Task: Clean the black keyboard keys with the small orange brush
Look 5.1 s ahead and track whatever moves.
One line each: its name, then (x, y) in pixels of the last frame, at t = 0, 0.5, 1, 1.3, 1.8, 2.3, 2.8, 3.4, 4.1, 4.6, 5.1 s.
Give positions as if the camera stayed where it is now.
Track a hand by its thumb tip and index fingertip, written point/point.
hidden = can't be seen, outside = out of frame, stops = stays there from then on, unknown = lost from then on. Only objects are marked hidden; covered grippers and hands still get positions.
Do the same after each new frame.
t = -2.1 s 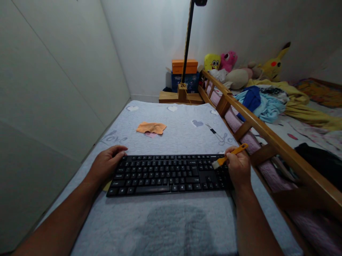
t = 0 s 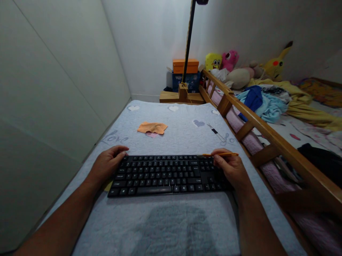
small orange brush: (219, 155) (217, 157) (226, 157) (229, 157) (221, 157) (228, 153) (215, 148) (217, 148) (223, 149) (222, 149) (227, 149)
right hand: (214, 155)/(212, 156) (214, 158)/(211, 159) (225, 158)/(221, 159) (225, 158)/(221, 159) (218, 159)/(214, 160) (224, 153)/(221, 154) (211, 147)/(210, 148) (214, 148)/(213, 149) (218, 148)/(216, 149) (219, 149)/(216, 150) (224, 148)/(221, 150)

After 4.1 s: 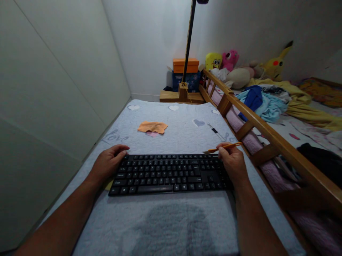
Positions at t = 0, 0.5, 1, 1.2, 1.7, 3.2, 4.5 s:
small orange brush: (223, 148) (222, 148) (227, 148) (230, 151) hidden (229, 156) (232, 160)
right hand: (218, 148)/(217, 148) (219, 149)/(217, 149) (224, 147)/(221, 149) (226, 150)/(223, 153) unknown

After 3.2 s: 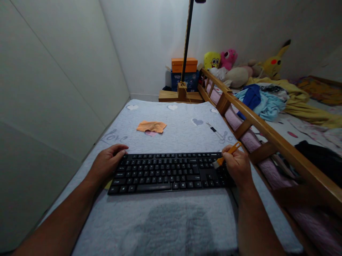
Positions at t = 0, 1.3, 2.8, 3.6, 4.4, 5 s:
small orange brush: (227, 154) (230, 158) (232, 165) (232, 170) (235, 175) (237, 175)
right hand: (224, 152)/(223, 157) (227, 156)/(225, 160) (229, 163)/(228, 169) (228, 167)/(227, 173) (232, 173)/(231, 181) (236, 173)/(235, 180)

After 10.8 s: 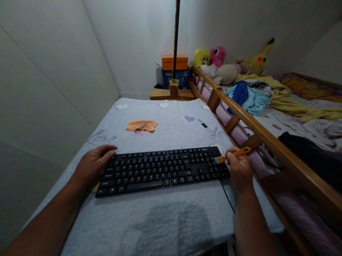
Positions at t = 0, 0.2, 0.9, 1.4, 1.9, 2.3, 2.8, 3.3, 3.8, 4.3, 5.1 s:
small orange brush: (232, 155) (232, 152) (233, 151) (233, 153) (232, 155) (233, 157) (236, 163) (241, 167) (239, 154) (236, 156) (235, 154)
right hand: (228, 152)/(226, 158) (228, 150)/(224, 154) (229, 149)/(225, 152) (230, 149)/(226, 154) (229, 149)/(226, 157) (231, 151)/(228, 159) (233, 158)/(230, 167) (238, 163)/(234, 173) (237, 150)/(231, 154) (234, 151)/(229, 156) (233, 150)/(228, 154)

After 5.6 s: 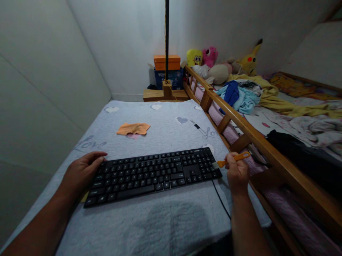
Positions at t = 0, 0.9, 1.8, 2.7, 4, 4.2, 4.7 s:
small orange brush: (231, 160) (235, 164) (232, 154) (234, 157) (236, 162) (239, 164) (238, 165)
right hand: (229, 155)/(224, 162) (232, 158)/(229, 166) (229, 150)/(224, 153) (233, 152)/(228, 158) (235, 156)/(231, 163) (237, 157)/(233, 166) (238, 157)/(235, 167)

